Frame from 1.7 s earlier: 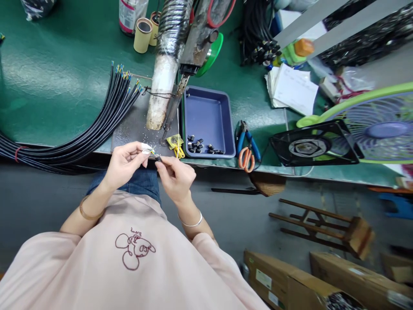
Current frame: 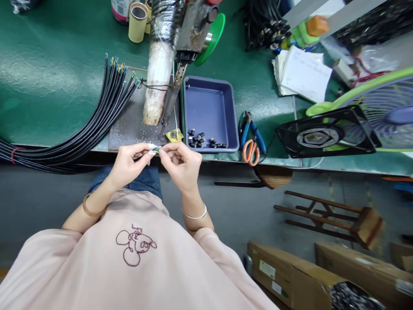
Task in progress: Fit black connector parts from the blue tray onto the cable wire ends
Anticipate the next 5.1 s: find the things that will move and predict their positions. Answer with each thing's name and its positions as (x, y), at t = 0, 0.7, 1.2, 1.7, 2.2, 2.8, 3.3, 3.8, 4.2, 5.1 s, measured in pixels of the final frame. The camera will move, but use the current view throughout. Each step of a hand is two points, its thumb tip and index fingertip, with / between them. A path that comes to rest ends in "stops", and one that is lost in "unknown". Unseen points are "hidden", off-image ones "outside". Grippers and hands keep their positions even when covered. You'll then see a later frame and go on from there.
black cable with coloured wire ends: (138, 156) (141, 145) (142, 143) (144, 152) (138, 157) (140, 152) (142, 145) (142, 145) (139, 149) (136, 153)
small black connector: (159, 149) (164, 137) (165, 135) (167, 145) (163, 148) (163, 143) (165, 135) (166, 135) (163, 140) (159, 150)
thin silver solder wire: (176, 126) (180, 114) (177, 113) (185, 114) (175, 123) (181, 118) (177, 113) (179, 112) (178, 115) (184, 121)
left hand: (155, 153)/(157, 156) (156, 142)/(152, 149) (158, 139)/(154, 146) (157, 148)/(156, 155) (154, 151)/(154, 158) (155, 147)/(156, 150) (158, 139)/(156, 144) (158, 138)/(157, 143) (156, 145)/(153, 149) (160, 153)/(155, 156)
right hand: (162, 150)/(162, 154) (167, 145)/(164, 150) (167, 143)/(164, 148) (175, 143)/(173, 145) (162, 149)/(158, 150) (184, 150)/(185, 141) (167, 142)/(166, 148) (167, 145)/(166, 152) (166, 149)/(166, 156) (165, 156)/(157, 150)

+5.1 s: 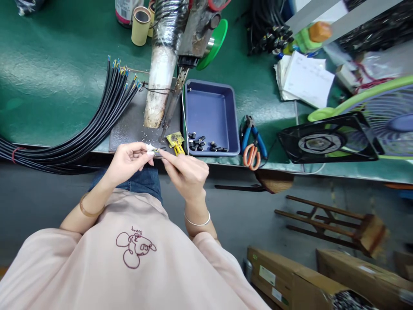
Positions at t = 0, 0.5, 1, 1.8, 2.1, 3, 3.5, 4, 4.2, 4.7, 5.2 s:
black cable with coloured wire ends: (136, 155) (139, 154) (142, 148) (140, 148) (142, 153) (143, 148) (142, 149) (142, 153) (142, 151) (142, 147) (143, 153)
small black connector: (159, 152) (164, 150) (165, 140) (164, 140) (167, 145) (165, 138) (166, 139) (166, 145) (165, 142) (166, 137) (167, 145)
thin silver solder wire: (185, 125) (181, 122) (179, 116) (178, 117) (175, 123) (178, 117) (177, 115) (173, 125) (176, 120) (173, 121) (172, 127)
left hand: (160, 156)/(155, 159) (159, 153)/(156, 155) (160, 144)/(158, 148) (159, 145)/(157, 147) (162, 151)/(160, 151) (161, 143)/(157, 148) (160, 144)/(158, 148) (159, 149)/(159, 153) (160, 148)/(159, 150) (158, 143)/(160, 146) (157, 151)/(157, 154)
right hand: (165, 159)/(157, 152) (170, 150)/(167, 149) (168, 146)/(166, 150) (165, 147)/(164, 153) (170, 146)/(170, 151) (168, 147)/(166, 151) (168, 148)/(166, 153) (169, 149)/(167, 154) (167, 150)/(164, 154) (166, 145)/(163, 149) (170, 150)/(169, 154)

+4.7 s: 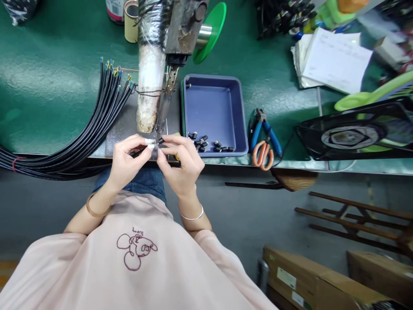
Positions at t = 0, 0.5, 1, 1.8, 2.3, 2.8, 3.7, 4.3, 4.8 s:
black cable with coloured wire ends: (136, 152) (138, 159) (142, 184) hidden hidden hidden hidden hidden hidden
small black connector: (161, 141) (162, 150) (161, 187) hidden hidden hidden hidden hidden hidden
black cable with coloured wire ends: hidden hidden hidden (108, 122) (89, 119) (106, 150) (125, 150) (138, 161) (142, 167)
small black connector: (188, 85) (188, 85) (188, 85) (188, 85) (188, 85) (188, 75) (189, 161) (166, 158) (165, 162)
thin silver solder wire: (167, 125) (166, 131) (177, 125) (192, 142) (202, 99) (181, 66) (183, 117) (166, 136) (166, 136)
left hand: (153, 148)/(156, 151) (153, 156)/(153, 159) (152, 186)/(155, 189) (109, 132)/(114, 120) (97, 130)/(96, 125) (116, 166)/(117, 159) (148, 148)/(140, 146) (164, 164)/(157, 160) (161, 164)/(159, 165)
right hand: (161, 150)/(158, 155) (165, 155)/(164, 160) (194, 158)/(195, 159) (191, 189)/(191, 189) (206, 136)/(209, 137) (190, 82)/(184, 82) (187, 159)/(191, 165) (167, 158)/(163, 159) (164, 161)/(162, 166)

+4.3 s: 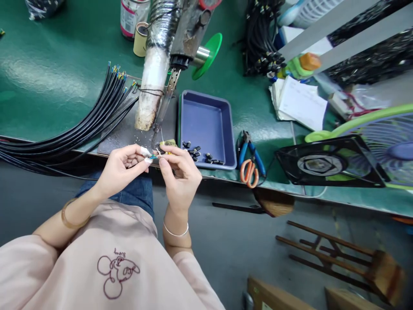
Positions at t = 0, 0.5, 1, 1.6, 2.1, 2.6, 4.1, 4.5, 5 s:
black cable with coloured wire ends: (131, 158) (134, 165) (130, 158) (130, 158) (132, 161) (131, 163) (134, 153) (134, 149) (135, 149)
small black connector: (159, 157) (157, 161) (163, 155) (157, 155) (157, 153) (154, 153) (156, 147) (157, 142) (157, 141)
left hand: (157, 163)/(150, 160) (153, 165)/(152, 166) (154, 161)/(147, 158) (153, 159)/(149, 158) (158, 164)/(150, 171) (156, 163)/(149, 168) (152, 153)/(145, 159) (155, 149)/(145, 155) (155, 149)/(147, 154)
right hand: (160, 158)/(156, 159) (157, 162)/(154, 167) (170, 163)/(167, 162) (162, 162)/(164, 163) (156, 160)/(153, 160) (155, 161)/(152, 165) (158, 158)/(156, 162) (158, 154)/(156, 158) (157, 154)/(156, 158)

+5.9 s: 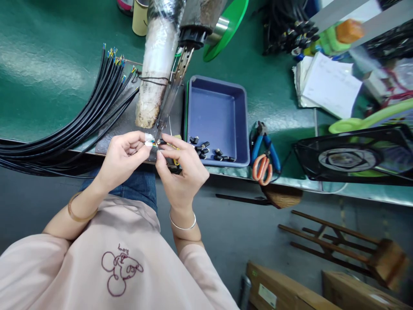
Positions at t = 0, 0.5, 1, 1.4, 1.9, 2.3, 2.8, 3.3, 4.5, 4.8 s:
black cable with coloured wire ends: (134, 147) (134, 151) (134, 154) (132, 157) (134, 154) (133, 156) (133, 154) (133, 151) (134, 158) (131, 160)
small black connector: (162, 142) (162, 146) (162, 149) (160, 153) (161, 149) (160, 151) (160, 149) (160, 145) (163, 150) (163, 153)
thin silver solder wire: (170, 127) (173, 127) (169, 132) (170, 134) (171, 132) (171, 133) (171, 132) (171, 129) (166, 134) (165, 138)
left hand: (156, 148)/(150, 152) (156, 153)/(151, 155) (155, 156)/(152, 157) (154, 159)/(147, 165) (152, 155)/(144, 161) (153, 155)/(144, 162) (154, 154)/(147, 161) (154, 151)/(148, 157) (152, 155)/(153, 161) (151, 157)/(152, 167)
right hand: (160, 153)/(156, 157) (161, 158)/(158, 163) (163, 158)/(161, 160) (160, 156)/(158, 163) (161, 155)/(158, 160) (161, 155)/(159, 161) (163, 153)/(160, 159) (161, 152)/(159, 158) (162, 156)/(161, 158) (164, 156)/(166, 161)

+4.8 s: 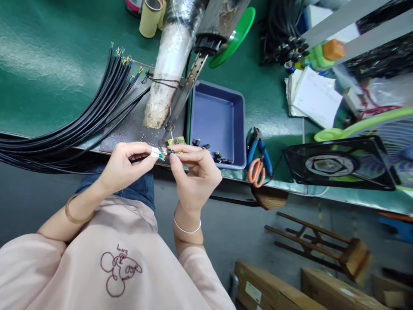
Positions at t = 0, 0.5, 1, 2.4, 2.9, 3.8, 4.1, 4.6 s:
black cable with coloured wire ends: (137, 158) (137, 155) (140, 147) (140, 153) (142, 147) (141, 145) (141, 150) (142, 156)
small black connector: (169, 152) (167, 149) (168, 142) (167, 152) (167, 144) (168, 142) (167, 147) (167, 153)
thin silver solder wire: (172, 138) (173, 137) (175, 131) (173, 138) (175, 132) (176, 130) (179, 130) (169, 148)
left hand: (158, 156)/(158, 166) (157, 152)/(152, 161) (157, 145)/(150, 155) (156, 156)/(154, 165) (155, 147)/(152, 157) (157, 144)/(152, 155) (155, 150)/(153, 160) (157, 156)/(153, 165)
right hand: (170, 155)/(172, 160) (167, 153)/(167, 158) (165, 149)/(164, 154) (167, 155)/(168, 161) (165, 149)/(165, 155) (165, 149)/(163, 153) (168, 153)/(167, 157) (170, 150)/(164, 153)

